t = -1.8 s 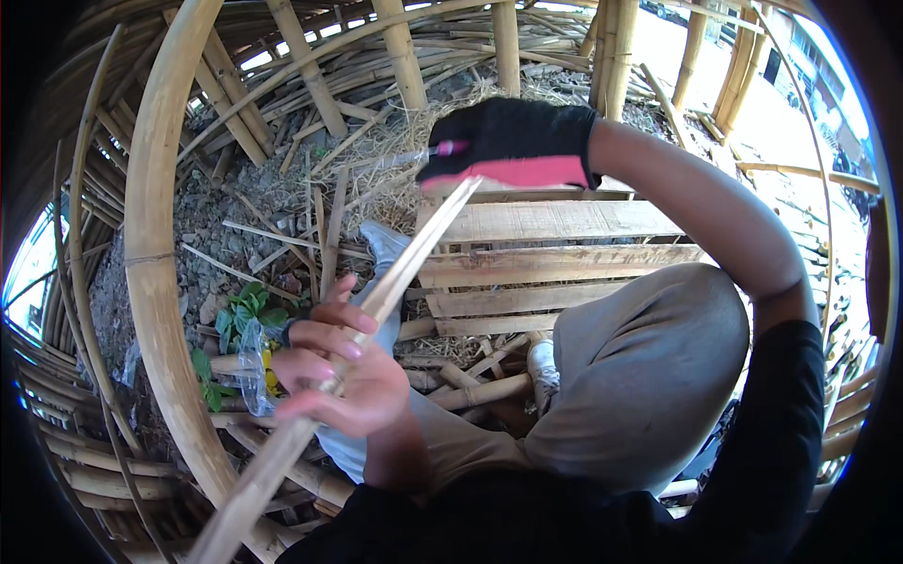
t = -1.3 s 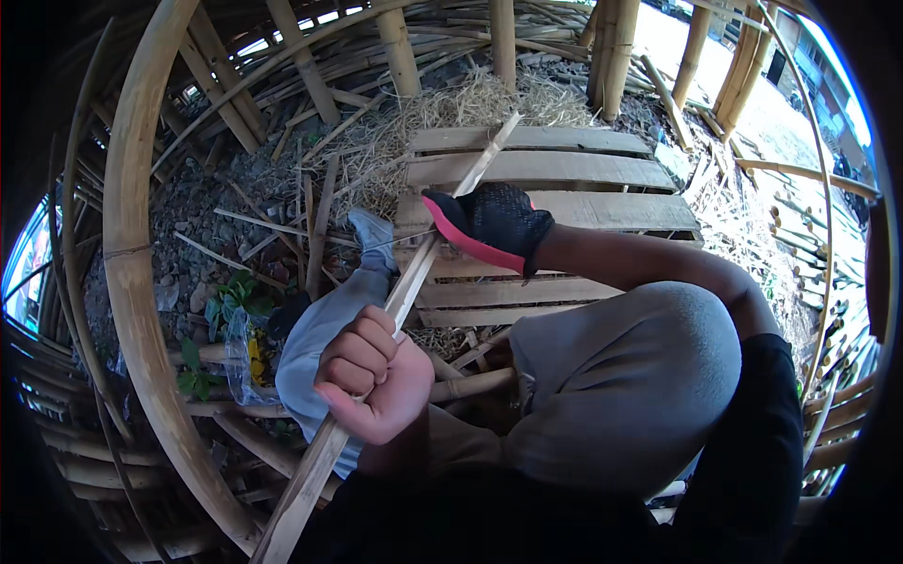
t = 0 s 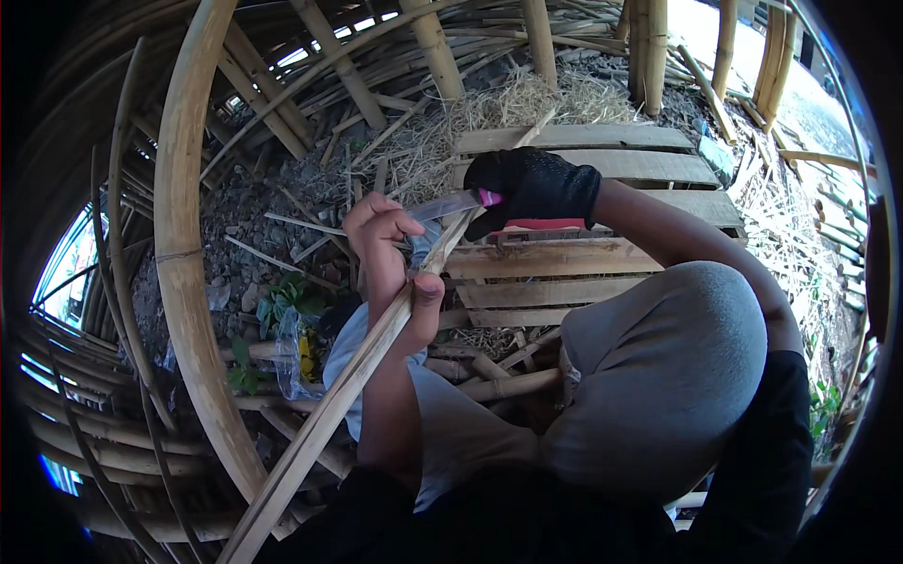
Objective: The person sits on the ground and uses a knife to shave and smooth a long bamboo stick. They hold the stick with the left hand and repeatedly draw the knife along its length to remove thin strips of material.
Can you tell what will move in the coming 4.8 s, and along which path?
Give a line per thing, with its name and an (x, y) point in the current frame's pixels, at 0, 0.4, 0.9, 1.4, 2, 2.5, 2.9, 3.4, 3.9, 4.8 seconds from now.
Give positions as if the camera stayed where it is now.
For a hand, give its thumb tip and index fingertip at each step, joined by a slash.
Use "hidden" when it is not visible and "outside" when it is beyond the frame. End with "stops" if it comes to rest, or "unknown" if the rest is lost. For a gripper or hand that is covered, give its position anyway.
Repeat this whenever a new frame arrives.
long split bamboo stick: (409, 296) outside outside outside (368, 94) (403, 135) (443, 89) (467, 68) (488, 76) (503, 104)
knife with pink handle: (463, 202) (513, 42) (554, 43) (507, 36) (510, 86) (508, 91) (469, 94) (539, 87) (517, 126) (533, 146)
left hand: (444, 285)/(412, 223) (253, 155)/(216, 119) (170, 134)/(188, 154) (165, 144)/(183, 164) (143, 165)/(164, 182) (400, 200)/(396, 191) (451, 83)/(439, 72) (418, 62)/(433, 90) (387, 68)/(408, 79) (410, 84)/(423, 128)
right hand: (478, 232)/(472, 188) (525, 69)/(527, 50) (554, 69)/(558, 56) (517, 62)/(519, 42) (525, 98)/(525, 89) (530, 91)/(528, 86) (494, 94)/(492, 94) (536, 96)/(548, 107) (525, 135)/(525, 134) (551, 152)/(549, 126)

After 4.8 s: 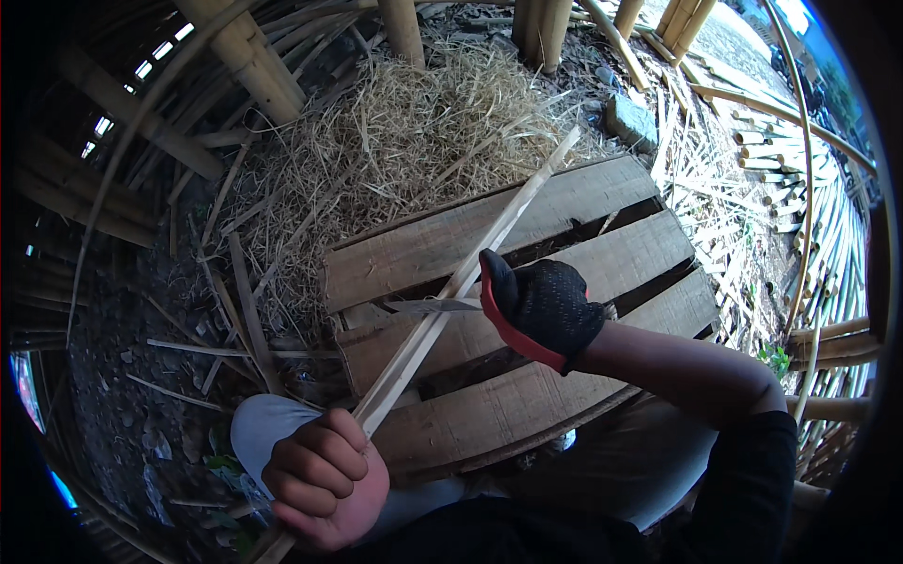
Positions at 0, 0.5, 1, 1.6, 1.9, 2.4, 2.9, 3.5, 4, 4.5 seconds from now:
long split bamboo stick: (416, 345) (387, 339) (374, 358) (391, 362) (375, 353) (404, 387) (406, 401) (394, 409) (381, 397) (340, 386)
knife with pink handle: (459, 305) (442, 288) (408, 312) (429, 298) (420, 244) (391, 279) (346, 315) (380, 374) (382, 316) (384, 279)
left hand: (273, 512)/(332, 509) (276, 515)/(329, 505) (286, 546)/(328, 520) (287, 559)/(339, 537) (256, 527)/(312, 517) outside outside/(403, 517) outside/(405, 544) outside/(401, 552) (209, 533)/(276, 539)
right hand: (489, 310)/(475, 252) (464, 282)/(466, 248) (443, 308)/(419, 261) (447, 330)/(415, 304) (443, 275)/(423, 252) (406, 325)/(414, 286) (367, 357)/(378, 326) (434, 355)/(398, 296) (421, 316)/(405, 264) (404, 318)/(402, 300)

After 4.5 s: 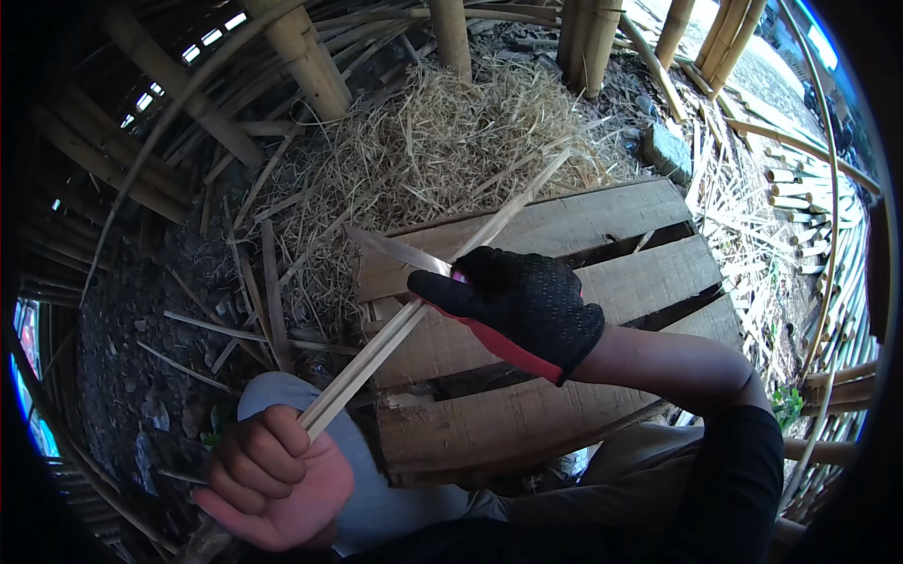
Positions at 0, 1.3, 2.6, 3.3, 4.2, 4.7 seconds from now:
long split bamboo stick: (370, 358) (378, 309) (373, 310) (362, 307) (352, 311) (355, 310)
knife with pink handle: (427, 262) (414, 276) (459, 242) (432, 252) (444, 243) (452, 234)
left hand: (192, 488)/(267, 510) (274, 324)/(308, 374) (256, 341)/(292, 388) (247, 330)/(278, 380) (242, 329)/(272, 379) (251, 320)/(278, 372)
right hand: (443, 301)/(442, 287) (448, 300)/(411, 276) (489, 262)/(470, 250) (460, 268)/(463, 258) (458, 243)/(487, 245) (463, 253)/(479, 255)

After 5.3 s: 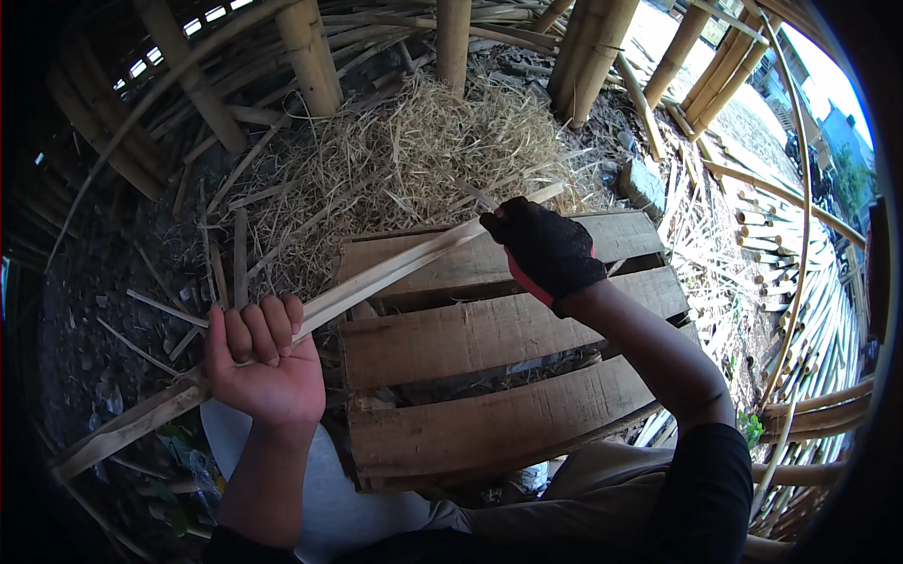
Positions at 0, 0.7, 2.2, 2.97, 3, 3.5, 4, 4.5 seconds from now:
long split bamboo stick: (330, 303) (332, 310) (333, 313) (328, 312) (326, 312) (331, 317) (341, 317) (339, 327)
knife with pink handle: (491, 204) (465, 229) (478, 223) (436, 250) (444, 244) (479, 231) (424, 261) (389, 296)
left hand: (214, 304)/(241, 363) (215, 313)/(237, 370) (207, 319)/(233, 379) (206, 317)/(231, 377) (203, 319)/(229, 379) (203, 322)/(232, 384) (224, 321)/(258, 376) (234, 327)/(260, 383)
right hand: (486, 230)/(499, 224) (486, 247)/(466, 235) (508, 243)/(491, 233) (465, 257)/(471, 252) (463, 258)/(469, 252) (491, 250)/(504, 250) (450, 281)/(421, 270) (428, 305)/(397, 289)

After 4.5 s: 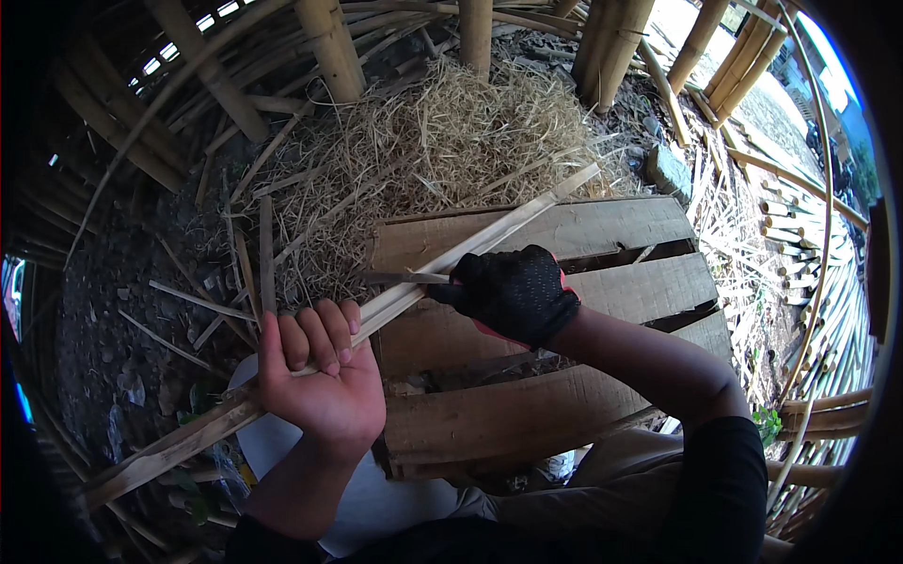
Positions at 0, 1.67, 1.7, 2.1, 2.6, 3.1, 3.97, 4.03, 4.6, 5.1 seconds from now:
long split bamboo stick: (378, 309) (376, 319) (385, 314) (383, 309) (379, 311) (375, 303) (380, 311) (375, 308) (366, 299) (363, 297)
knife with pink handle: (426, 278) (524, 213) (545, 197) (525, 209) (521, 202) (483, 247) (539, 195) (542, 192) (478, 230) (491, 228)
left hand: (267, 311)/(295, 368) (227, 341)/(268, 406) (230, 338)/(270, 405) (246, 320)/(280, 385) (227, 330)/(265, 397) (238, 321)/(269, 383) (225, 334)/(263, 402) (223, 332)/(260, 399) (224, 312)/(252, 378) (224, 310)/(253, 377)
right hand: (466, 287)/(434, 270) (551, 230)/(541, 222) (560, 220)/(552, 213) (541, 233)/(521, 219) (538, 224)/(529, 217) (516, 260)/(506, 247) (542, 211)/(565, 226) (550, 204)/(571, 219) (510, 254)/(501, 246) (517, 242)/(508, 231)

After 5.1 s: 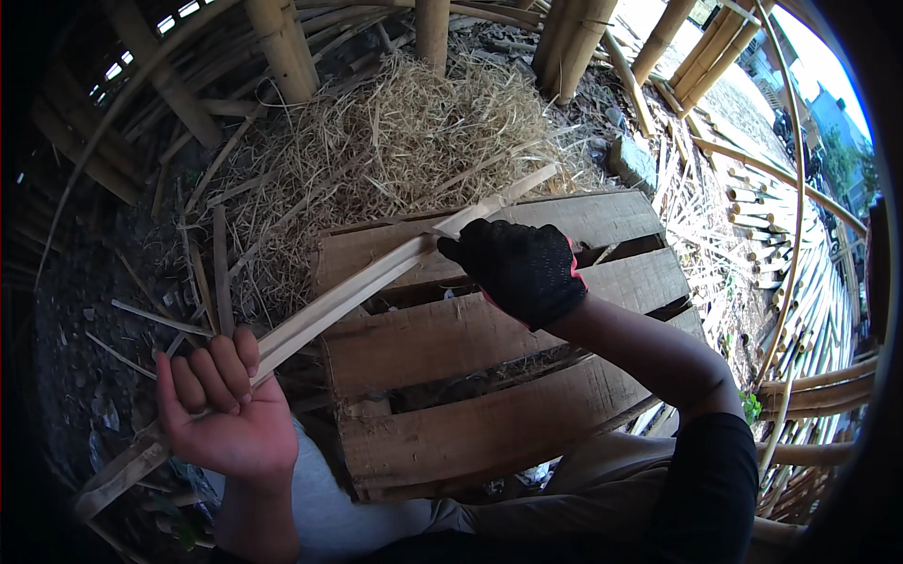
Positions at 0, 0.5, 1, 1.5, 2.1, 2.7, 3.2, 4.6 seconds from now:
long split bamboo stick: (302, 324) (302, 324) (306, 323) (309, 328) (295, 348) (308, 345) (318, 338) (312, 341)
knife with pink handle: (443, 234) (458, 223) (485, 205) (478, 202) (472, 215) (486, 198) (519, 184) (405, 213)
left hand: (162, 349)/(200, 417) (166, 345)/(199, 411) (167, 348)/(201, 414) (176, 349)/(209, 416) (155, 373)/(195, 439) (160, 376)/(205, 441) stops
right hand: (472, 249)/(461, 237) (498, 239)/(472, 225) (513, 226)/(492, 215) (496, 215)/(472, 201) (505, 229)/(489, 221) (502, 215)/(497, 209) (523, 197)/(541, 195) (414, 250)/(396, 236)

